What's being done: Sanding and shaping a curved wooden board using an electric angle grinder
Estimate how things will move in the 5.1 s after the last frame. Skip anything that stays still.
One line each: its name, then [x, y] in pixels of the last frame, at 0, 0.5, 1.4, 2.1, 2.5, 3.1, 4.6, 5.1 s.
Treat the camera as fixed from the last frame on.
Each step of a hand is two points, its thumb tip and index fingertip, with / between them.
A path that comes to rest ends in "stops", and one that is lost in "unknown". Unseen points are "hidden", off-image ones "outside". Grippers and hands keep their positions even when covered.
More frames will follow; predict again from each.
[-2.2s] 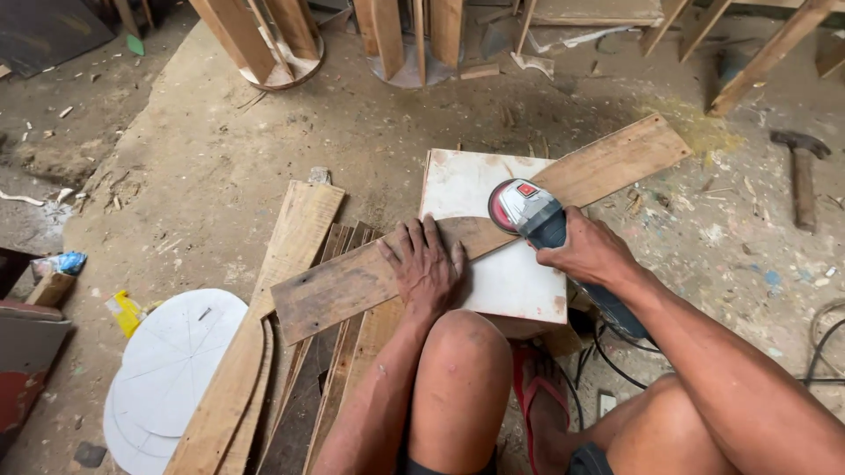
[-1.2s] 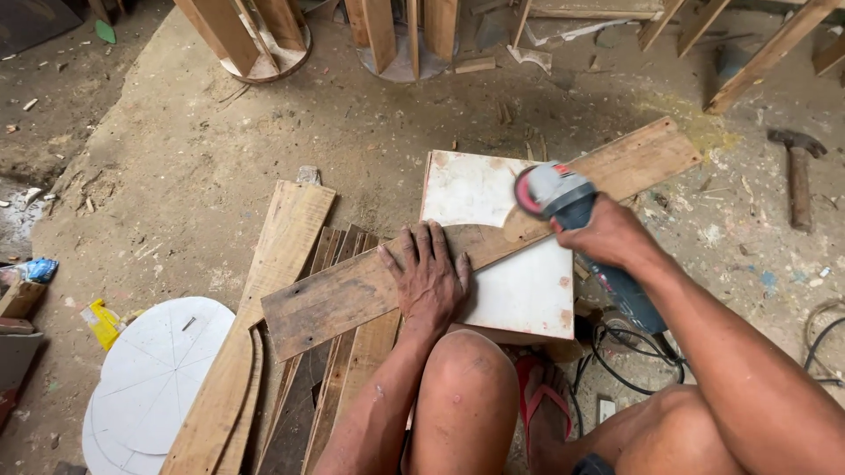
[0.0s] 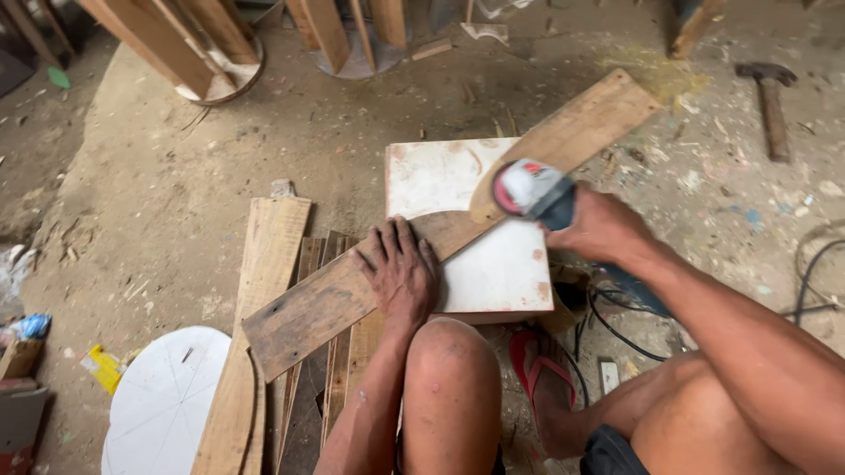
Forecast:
blue and silver angle grinder: [557, 210] [529, 224] [590, 190] [531, 214] [627, 156] [570, 182] [656, 144] [613, 156]
curved notched wooden board: [462, 228] [459, 231] [462, 230] [462, 232] [465, 228] [461, 230] [453, 246] [452, 245]
left hand: [424, 244]/[400, 221] [424, 246]/[400, 224] [429, 249]/[405, 225] [430, 250]/[405, 226] [433, 246]/[409, 222] [461, 262]/[415, 225] [452, 250]/[433, 260] [452, 248]/[430, 250]
right hand: [536, 234]/[568, 204] [527, 252]/[548, 219] [574, 221]/[606, 198] [526, 241]/[548, 206] [606, 184]/[643, 165] [557, 210]/[581, 185] [625, 174]/[656, 164] [599, 189]/[614, 181]

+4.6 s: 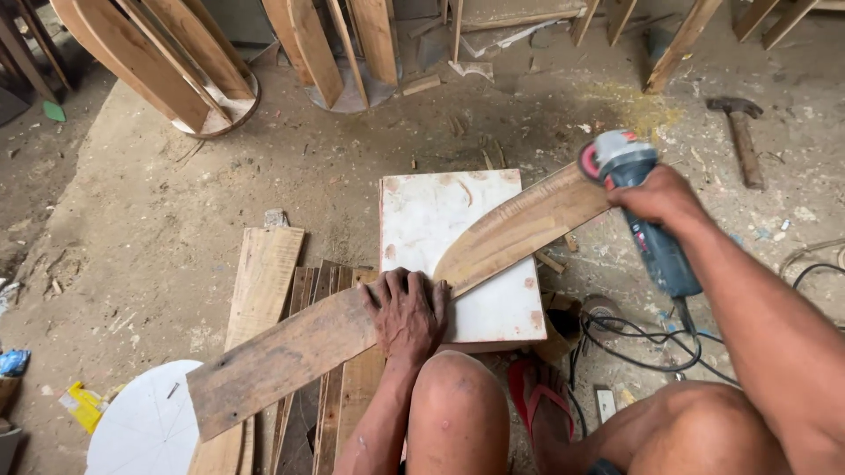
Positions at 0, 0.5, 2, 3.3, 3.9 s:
blue and silver angle grinder: [632, 179] [592, 191] [651, 172] [611, 190] [529, 241]
right hand: [605, 208]/[634, 198] [581, 223]/[595, 215] [631, 192]/[653, 197] [590, 223]/[621, 205] [520, 270]/[547, 236]

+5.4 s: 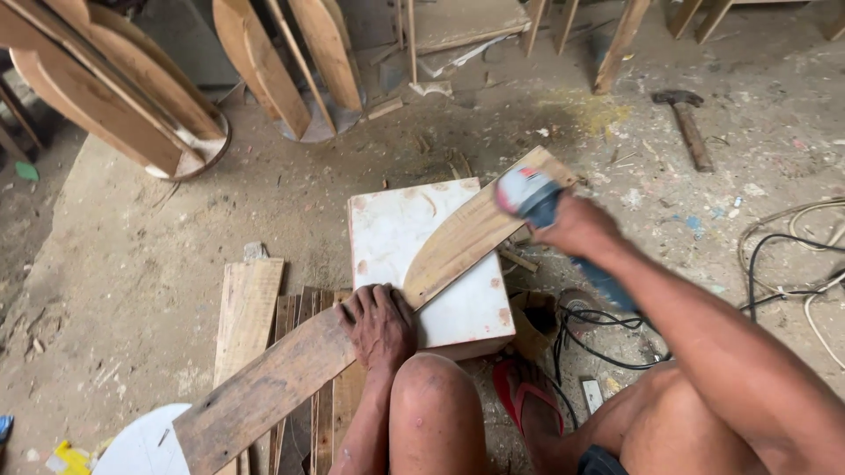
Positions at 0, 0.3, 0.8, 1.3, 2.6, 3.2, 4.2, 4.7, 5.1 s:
blue and silver angle grinder: [545, 211] [504, 246] [590, 207] [580, 218] [591, 174] [604, 177] [609, 190] [535, 229] [474, 279]
left hand: [397, 293]/[390, 299] [397, 293]/[386, 293] [396, 295]/[387, 296] [397, 296]/[385, 296] [406, 302]/[393, 305] [406, 301]/[391, 300] [400, 299]/[388, 303] [395, 305]/[385, 287] [387, 305]/[379, 284]
right hand: [529, 239]/[563, 217] [515, 275]/[520, 241] [578, 233]/[594, 218] [572, 245]/[591, 228] [578, 199]/[606, 182] [589, 202]/[614, 189] [595, 213]/[619, 204] [530, 257]/[550, 230] [474, 307]/[490, 266]

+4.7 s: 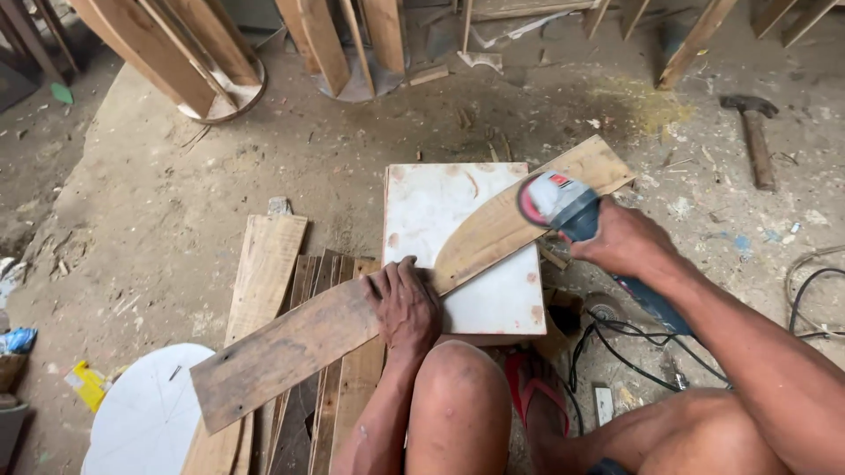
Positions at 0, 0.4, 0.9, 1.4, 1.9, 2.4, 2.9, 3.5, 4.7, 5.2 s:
blue and silver angle grinder: [581, 222] [509, 266] [513, 271] [628, 212] [650, 161] [660, 167] [522, 214] [609, 162] [635, 214] [587, 216]
curved notched wooden board: [434, 280] [430, 278] [432, 279] [434, 281] [434, 279] [433, 279] [431, 278] [432, 278] [564, 224] [535, 230]
left hand: [421, 281]/[414, 261] [414, 280]/[408, 258] [411, 280]/[406, 257] [422, 278]/[416, 267] [425, 272]/[416, 267] [421, 279]/[415, 263] [414, 279]/[410, 259] [416, 283]/[411, 254] [397, 298]/[365, 308] [397, 300]/[365, 306]
right hand: [572, 250]/[597, 224] [506, 295]/[527, 255] [514, 301]/[534, 256] [614, 242]/[644, 220] [627, 183]/[654, 184] [638, 192]/[663, 197] [513, 246]/[542, 215] [581, 198]/[612, 183] [616, 244]/[652, 221] [579, 246]/[612, 218]

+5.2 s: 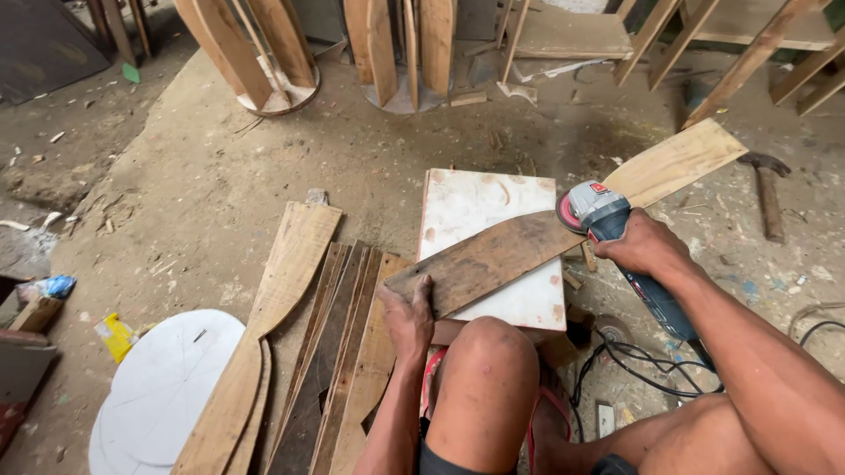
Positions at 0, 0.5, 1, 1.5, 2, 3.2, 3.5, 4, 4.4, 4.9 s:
blue and silver angle grinder: [609, 227] [524, 240] [547, 228] [636, 223] [528, 230] [590, 230] [511, 258] [630, 222] [535, 242] [577, 221]
curved notched wooden board: [561, 231] [572, 220] [579, 216] [577, 223] [570, 216] [555, 231] [573, 216] [574, 219] [566, 208] [542, 229]
right hand: [599, 253]/[630, 233] [511, 268]/[539, 240] [534, 256]/[561, 239] [617, 244]/[641, 246] [513, 255]/[543, 233] [574, 255]/[604, 242] [502, 283]/[528, 252] [609, 246]/[646, 234] [528, 269]/[552, 246] [564, 240]/[589, 228]

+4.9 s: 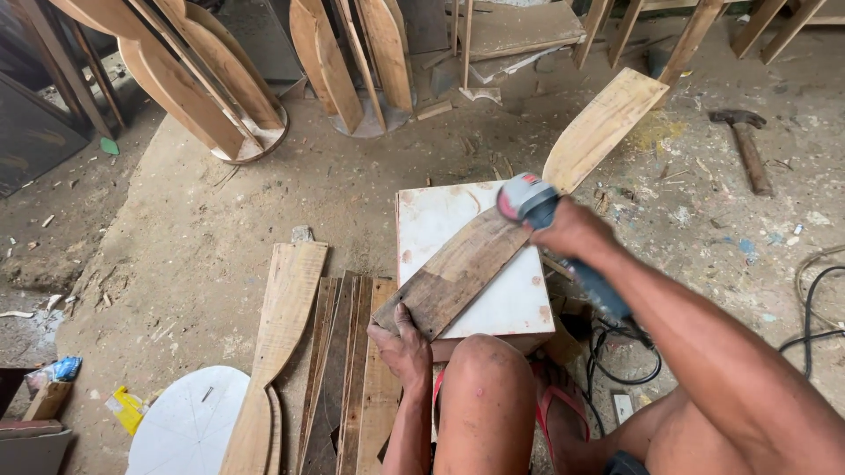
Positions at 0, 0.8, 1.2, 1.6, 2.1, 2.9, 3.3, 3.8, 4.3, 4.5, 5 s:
blue and silver angle grinder: [543, 214] [483, 268] [604, 202] [526, 244] [549, 222] [544, 215] [508, 227] [424, 280] [416, 283] [425, 280] [465, 238]
curved notched wooden board: [512, 227] [539, 203] [536, 202] [517, 190] [502, 202] [494, 217] [518, 189] [500, 197] stops
left hand: [399, 306]/[383, 320] [399, 307]/[385, 319] [395, 303]/[381, 317] [392, 302]/[378, 316] [393, 298]/[374, 311] [392, 298]/[376, 309] [378, 305]/[379, 306] [407, 329]/[381, 314] stops
right hand: [532, 235]/[557, 218] [472, 289]/[504, 258] [582, 233]/[611, 214] [523, 272]/[544, 236] [540, 248]/[568, 225] [529, 241]/[561, 221] [499, 253]/[526, 231] [423, 312]/[444, 270] [412, 312]/[432, 270] [421, 310]/[437, 272] [459, 267]/[485, 235]

